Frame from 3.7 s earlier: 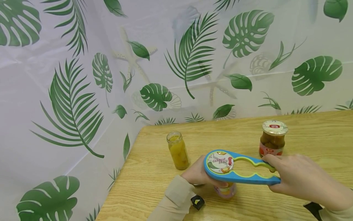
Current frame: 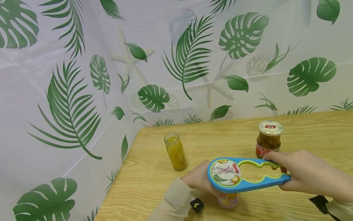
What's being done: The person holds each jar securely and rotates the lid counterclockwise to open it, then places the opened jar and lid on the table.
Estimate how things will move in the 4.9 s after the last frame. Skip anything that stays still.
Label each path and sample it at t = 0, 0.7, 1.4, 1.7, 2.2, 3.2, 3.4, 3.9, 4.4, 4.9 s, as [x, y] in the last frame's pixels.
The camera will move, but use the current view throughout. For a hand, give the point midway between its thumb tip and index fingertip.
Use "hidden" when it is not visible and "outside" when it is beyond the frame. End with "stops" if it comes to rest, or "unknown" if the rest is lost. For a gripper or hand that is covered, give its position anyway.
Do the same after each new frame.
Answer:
blue and green jar opener: [252, 174] [251, 174] [252, 177] [251, 177] [249, 182] [246, 189] [244, 188] [244, 190] [246, 192] [248, 191]
orange fruit jar with purple label: [227, 194] [223, 176] [222, 159] [223, 155] stops
white jar lid with pink lettering: [225, 173] [225, 173] [225, 177] [226, 176] [224, 181] [221, 186] [218, 185] [218, 192] [218, 190] [218, 184]
left hand: [231, 178] [226, 168] [223, 155] [222, 152] [223, 150] [220, 151] stops
right hand: [267, 167] [267, 168] [266, 171] [266, 170] [264, 174] [260, 185] [259, 186] [257, 188] [256, 189] [260, 187]

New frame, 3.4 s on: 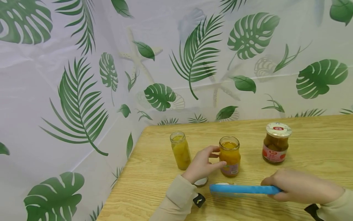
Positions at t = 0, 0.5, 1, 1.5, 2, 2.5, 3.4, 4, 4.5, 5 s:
blue and green jar opener: [250, 189] [250, 192] [252, 194] [253, 192] [253, 193] [254, 194] [264, 175] [272, 156] [274, 142] [276, 143]
right hand: [265, 188] [263, 190] [263, 190] [266, 189] [264, 189] [264, 189] [278, 176] [287, 162] [288, 152] [286, 149]

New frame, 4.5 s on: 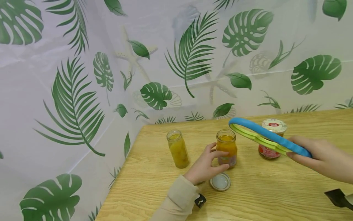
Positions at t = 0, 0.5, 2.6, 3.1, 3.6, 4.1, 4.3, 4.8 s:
blue and green jar opener: [269, 138] [271, 140] [269, 142] [268, 143] [265, 149] [260, 153] [258, 155] [256, 152]
orange fruit jar with purple label: [227, 149] [234, 149] stops
dark fruit jar with red label: [271, 144] [271, 144] [273, 151] [280, 174] [260, 190] [246, 194] stops
white jar lid with red logo: [274, 125] [274, 125] [274, 129] [279, 159] [259, 172] [244, 175] stops
left hand: [230, 155] [235, 162] [277, 143] [285, 157] [264, 175] [250, 179] stops
right hand: [283, 148] [281, 145] [283, 147] [282, 147] [281, 149] [278, 154] [277, 156] [272, 153]

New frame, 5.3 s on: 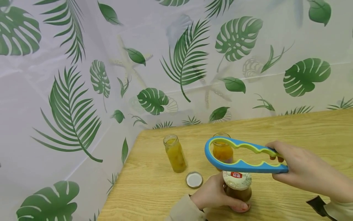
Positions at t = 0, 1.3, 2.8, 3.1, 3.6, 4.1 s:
blue and green jar opener: [248, 156] [250, 157] [253, 166] stops
dark fruit jar with red label: [238, 195] [222, 175] [226, 183] stops
white jar lid with red logo: [237, 177] [220, 156] [225, 162] stops
left hand: [246, 183] [230, 159] [233, 162] stops

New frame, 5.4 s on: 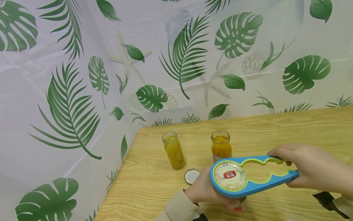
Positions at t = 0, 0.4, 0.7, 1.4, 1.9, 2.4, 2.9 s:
blue and green jar opener: [256, 174] [259, 182] [259, 183] [258, 177] [257, 178] [260, 172] hidden
dark fruit jar with red label: [233, 198] [237, 209] [237, 210] [236, 206] [235, 205] [237, 198] hidden
white jar lid with red logo: [229, 176] [233, 187] [233, 188] [232, 180] [231, 181] [233, 174] hidden
left hand: [239, 177] [239, 190] [239, 192] [240, 184] [238, 183] [242, 179] unknown

